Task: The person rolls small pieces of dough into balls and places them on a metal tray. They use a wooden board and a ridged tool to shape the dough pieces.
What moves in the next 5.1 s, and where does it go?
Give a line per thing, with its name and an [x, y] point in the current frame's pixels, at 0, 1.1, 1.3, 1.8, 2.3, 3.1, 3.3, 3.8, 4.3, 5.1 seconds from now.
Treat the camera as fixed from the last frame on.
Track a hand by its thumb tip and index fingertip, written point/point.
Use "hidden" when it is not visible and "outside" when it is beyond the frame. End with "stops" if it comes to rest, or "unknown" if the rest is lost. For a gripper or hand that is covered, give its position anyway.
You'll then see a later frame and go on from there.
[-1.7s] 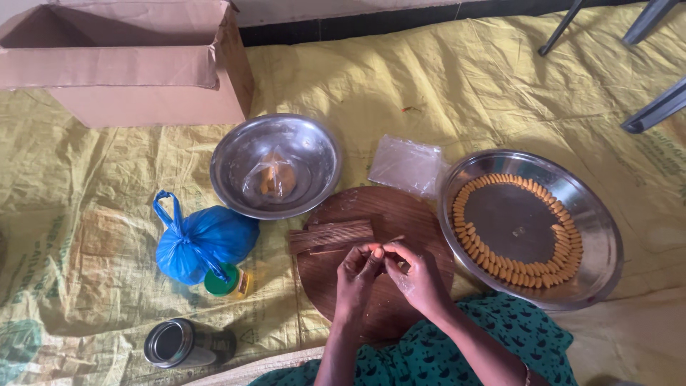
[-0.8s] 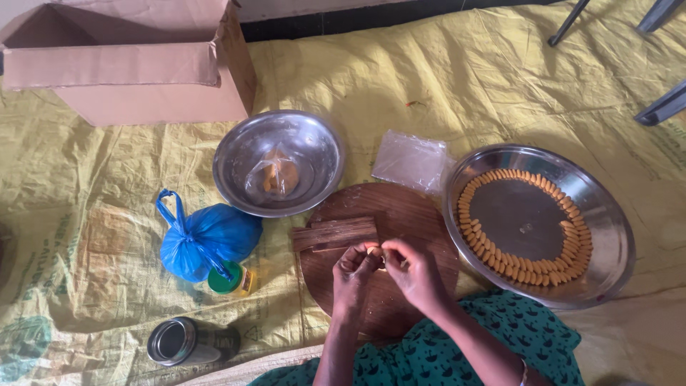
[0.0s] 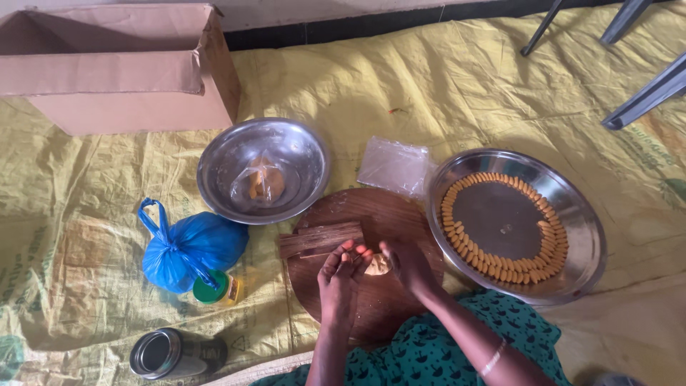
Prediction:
long lump of yellow dough: [374, 265] [374, 265] [374, 265] [374, 265] [370, 266] [364, 264] [364, 266] [360, 266] [366, 265] [378, 266]
left hand: [348, 255]/[355, 244] [333, 253]/[316, 232] [335, 252]/[320, 229] [331, 251]/[336, 237] [338, 251]/[343, 237] [374, 294]/[376, 266] [376, 293]/[376, 264] [370, 298]/[377, 269] [366, 261]/[378, 256] [317, 290]/[328, 245]
right hand: [387, 248]/[381, 241] [349, 276]/[335, 268] [364, 264]/[359, 264] [395, 236]/[395, 229] [392, 266]/[388, 251] [379, 262]/[376, 251] [381, 269]/[377, 257] [381, 280]/[381, 261] [396, 262]/[389, 266] [324, 285]/[330, 237]

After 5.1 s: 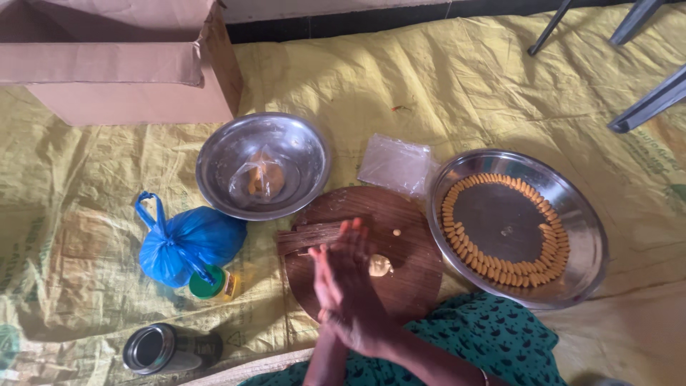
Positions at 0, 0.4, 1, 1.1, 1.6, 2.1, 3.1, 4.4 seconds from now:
small dough piece: hidden hidden hidden hidden [352, 276] [364, 250] [361, 258] hidden
left hand: [314, 288]/[327, 243] [307, 285]/[318, 243] [328, 255]/[362, 237] [315, 255]/[345, 227] [323, 251]/[357, 230] [365, 248]/[373, 245] [365, 257]/[370, 257] [329, 254]/[350, 239]
right hand: [321, 283]/[328, 235] [324, 278]/[325, 229] [342, 256]/[341, 214] [336, 270]/[332, 226] [368, 268]/[360, 255] [377, 267]/[370, 247] [387, 259]/[385, 252] [323, 253]/[326, 212]

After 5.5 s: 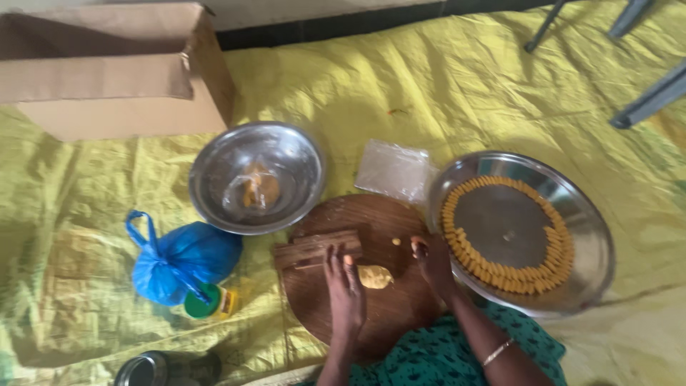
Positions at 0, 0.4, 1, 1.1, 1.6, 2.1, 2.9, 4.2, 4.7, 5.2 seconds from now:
small dough piece: hidden hidden hidden hidden hidden [387, 269] [393, 269] [393, 268] [401, 270] [403, 271]
left hand: [345, 258]/[340, 242] [363, 269]/[354, 255] [370, 305]/[375, 272] [369, 305]/[377, 269] [363, 304]/[371, 268] [366, 274]/[368, 264] [377, 276]/[376, 263] [363, 276]/[362, 263] [367, 281]/[367, 270] [363, 278]/[361, 269]
right hand: [412, 239]/[412, 233] [380, 276]/[380, 266] [382, 270]/[377, 265] [382, 276]/[377, 269] [380, 285]/[381, 269] [400, 268]/[391, 271] [395, 270]/[388, 265] [401, 267]/[389, 260] [401, 264]/[391, 261] [396, 265]/[390, 268]

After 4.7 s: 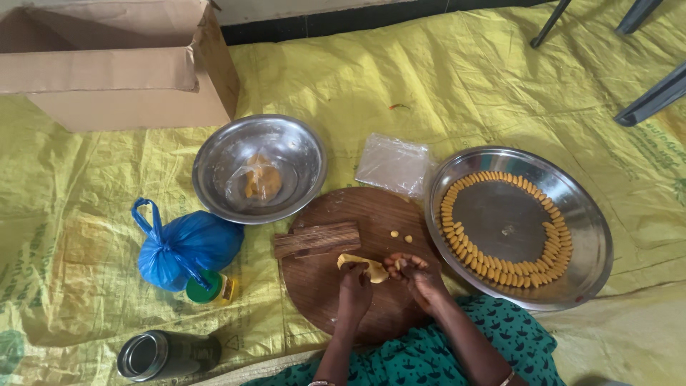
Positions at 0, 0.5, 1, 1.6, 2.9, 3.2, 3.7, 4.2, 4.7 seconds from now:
small dough piece: [400, 264] [403, 264] [368, 270] hidden hidden hidden [404, 224] stops
left hand: [367, 274]/[367, 263] [362, 271]/[361, 262] [349, 252]/[385, 241] [325, 256]/[355, 236] [341, 258]/[344, 236] [338, 261]/[319, 235] [337, 260]/[329, 243] [337, 258]/[331, 243] [320, 252]/[306, 245]
right hand: [400, 257]/[391, 255] [395, 258]/[389, 262] [378, 271]/[372, 261] [329, 253]/[343, 211] [357, 258]/[346, 232] [356, 272]/[340, 273] [404, 228]/[402, 223] [413, 242]/[407, 234] [354, 250]/[351, 226]

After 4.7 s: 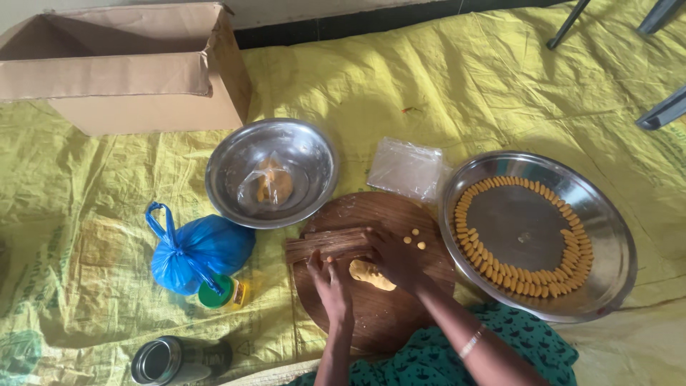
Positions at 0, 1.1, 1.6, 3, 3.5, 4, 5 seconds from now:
ridged wooden block: [330, 246] [345, 257] [335, 264] [344, 263] [343, 263] [344, 262] [349, 260]
small dough piece: [407, 240] hidden [342, 257] [344, 255] [349, 254] [353, 252] [417, 260]
small dough piece: [415, 232] [415, 232] [415, 232] [415, 232] [415, 232] [415, 232] [375, 246]
left hand: [330, 257]/[316, 249] [319, 260]/[317, 251] [322, 261]/[323, 253] [338, 269]/[329, 255] [338, 272]/[329, 256] [341, 269]/[332, 253] [344, 264]/[337, 250]
right hand: [364, 255]/[362, 230] [412, 246]/[407, 235] [346, 257]/[344, 256] [348, 258]/[352, 259] [353, 254]/[355, 257] [364, 248]/[359, 250] [422, 228]/[419, 225]

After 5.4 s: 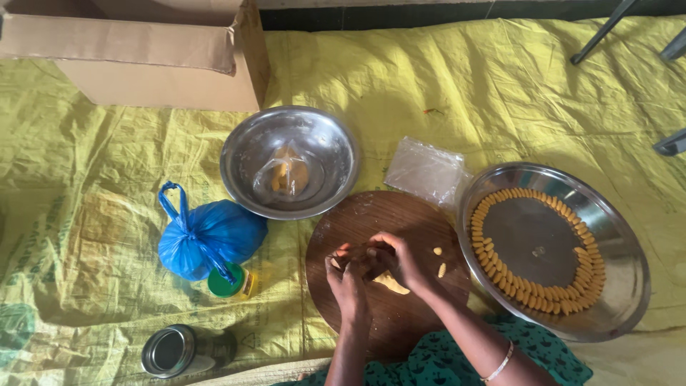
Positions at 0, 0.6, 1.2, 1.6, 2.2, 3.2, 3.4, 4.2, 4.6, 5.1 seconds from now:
small dough piece: [437, 251] [437, 251] [437, 251] [437, 251] hidden hidden [361, 257] [368, 258] [373, 253] [379, 253]
small dough piece: [371, 252] [362, 259] [367, 257] [372, 252] [399, 242] [423, 229] stops
right hand: [374, 248]/[369, 249] [363, 257]/[367, 256] [364, 250]/[371, 250] [372, 243]/[374, 244] [416, 244]/[413, 233] [359, 256]/[363, 254] [360, 257]/[363, 255] [366, 253]/[369, 252] [372, 245]/[374, 240] [373, 247]/[374, 249]

